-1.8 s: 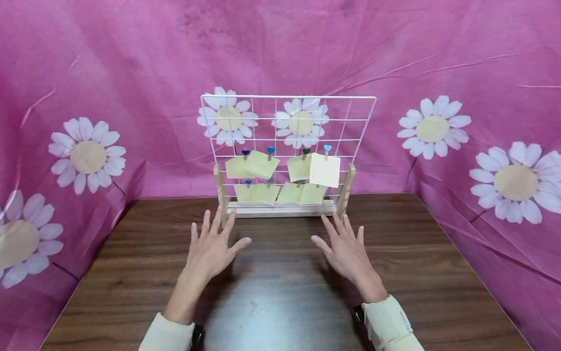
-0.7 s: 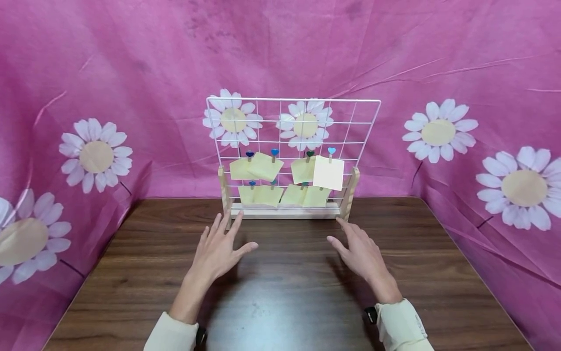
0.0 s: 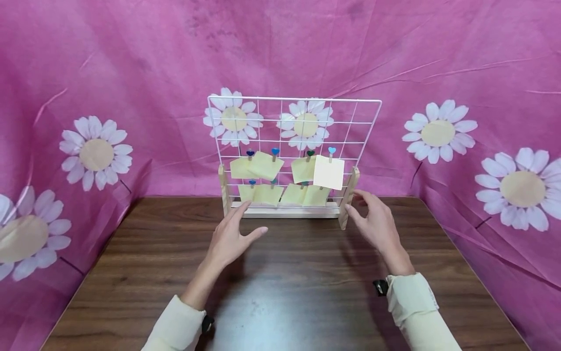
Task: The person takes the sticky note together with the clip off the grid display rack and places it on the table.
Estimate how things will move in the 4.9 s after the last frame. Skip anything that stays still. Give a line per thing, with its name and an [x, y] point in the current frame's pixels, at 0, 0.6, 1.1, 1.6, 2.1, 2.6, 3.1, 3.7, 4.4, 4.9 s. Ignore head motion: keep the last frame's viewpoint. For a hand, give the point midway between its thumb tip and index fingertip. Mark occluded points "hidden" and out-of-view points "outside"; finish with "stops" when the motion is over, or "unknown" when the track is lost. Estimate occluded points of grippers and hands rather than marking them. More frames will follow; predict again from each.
left hand: [263, 216] [277, 211] [284, 204] [301, 194] [316, 182] [320, 181] [317, 181] stops
right hand: [358, 200] [359, 184] [354, 174] [346, 163] [340, 157] stops

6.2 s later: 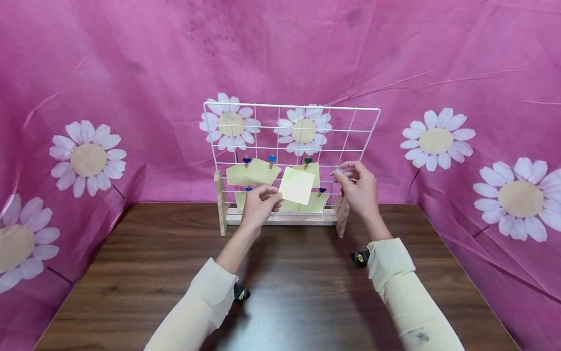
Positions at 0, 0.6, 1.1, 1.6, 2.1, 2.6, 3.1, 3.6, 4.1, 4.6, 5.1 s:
yellow sticky note: [296, 185] [278, 190] [266, 197] [253, 203] [231, 206] [216, 210] [205, 216] [202, 223] [197, 228] [200, 233] [198, 237]
light blue heart clip: [337, 173] [338, 182] [337, 196] [336, 206] [341, 209] [345, 220] [346, 226] [348, 229] [347, 235] stops
left hand: [286, 194] [269, 201] [255, 206] [242, 212] [221, 216] [206, 221] [197, 228] [193, 234] [187, 239] [191, 243] [187, 249]
right hand: [343, 169] [345, 181] [345, 194] [346, 204] [350, 209] [353, 220] [357, 225] [360, 229] [359, 234] [359, 238] [360, 241]

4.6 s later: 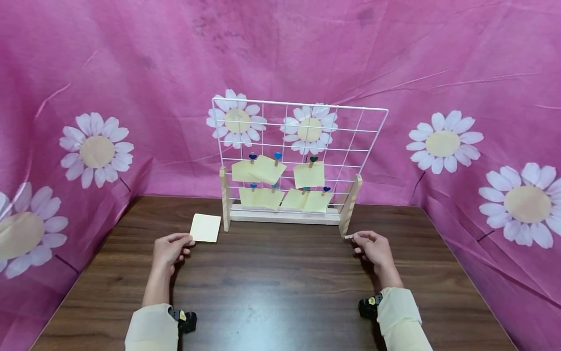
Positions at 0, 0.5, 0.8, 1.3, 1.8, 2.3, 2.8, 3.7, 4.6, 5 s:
left hand: [195, 238] [191, 244] [189, 245] [185, 245] [183, 241] [197, 236] [208, 233] [240, 222] [262, 209] [272, 205]
right hand: [362, 238] [363, 242] [362, 243] [362, 242] [365, 238] [364, 233] [362, 226] [352, 210] [345, 191] [342, 182]

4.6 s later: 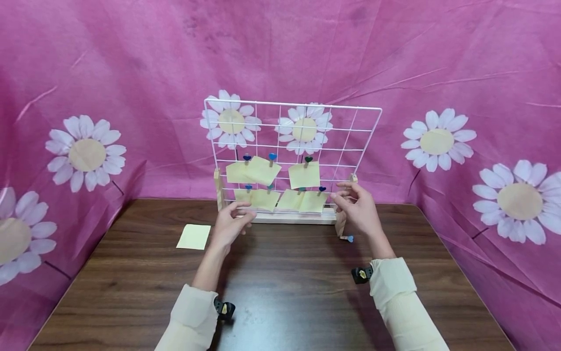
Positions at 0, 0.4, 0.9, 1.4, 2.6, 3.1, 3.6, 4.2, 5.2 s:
left hand: [257, 210] [267, 207] [280, 202] [288, 195] [297, 187] [301, 186] [301, 184] [299, 184] [295, 185]
right hand: [340, 191] [337, 182] [329, 173] [322, 166] [311, 158] [311, 157] [312, 156] [311, 158] [318, 156]

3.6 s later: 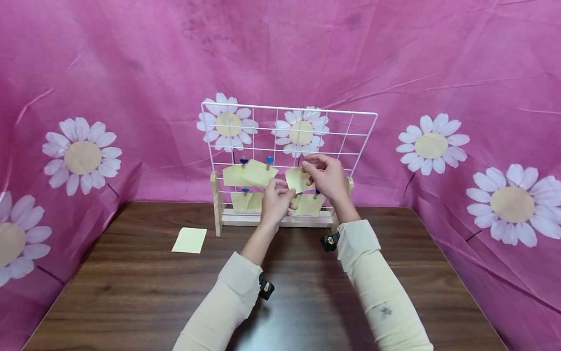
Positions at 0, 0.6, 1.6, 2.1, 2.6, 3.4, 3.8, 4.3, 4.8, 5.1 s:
yellow sticky note: [299, 179] [299, 181] [299, 183] [297, 182] [288, 192] [261, 199] [246, 203] [230, 208] [224, 209] [219, 212]
dark green heart clip: [304, 165] [304, 165] [309, 167] [308, 170] [313, 179] [332, 187] [336, 199] [341, 216] [344, 222] [348, 228]
left hand: [297, 187] [296, 187] [292, 188] [289, 189] [279, 197] [251, 206] [235, 210] [220, 215] [214, 218] [209, 222]
right hand: [309, 159] [308, 161] [315, 159] [314, 164] [318, 175] [337, 187] [344, 196] [349, 216] [355, 222] [360, 229]

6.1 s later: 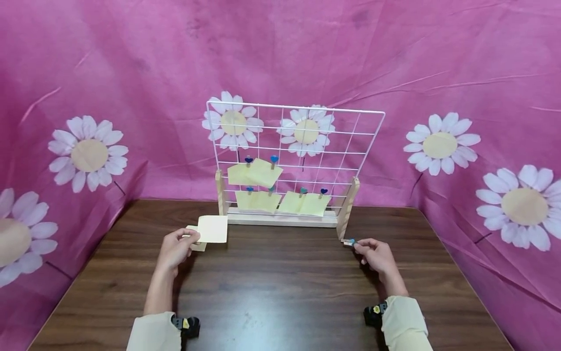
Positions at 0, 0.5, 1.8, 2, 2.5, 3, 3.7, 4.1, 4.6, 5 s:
yellow sticky note: [212, 229] [211, 236] [201, 245] stops
left hand: [201, 237] [199, 243] [189, 254] [189, 253] [192, 243] [208, 238] [226, 230] [235, 221] [248, 217] [254, 208]
right hand: [362, 248] [361, 248] [360, 251] [361, 249] [365, 242] [358, 233] [345, 225] [334, 219] [320, 208] [310, 192]

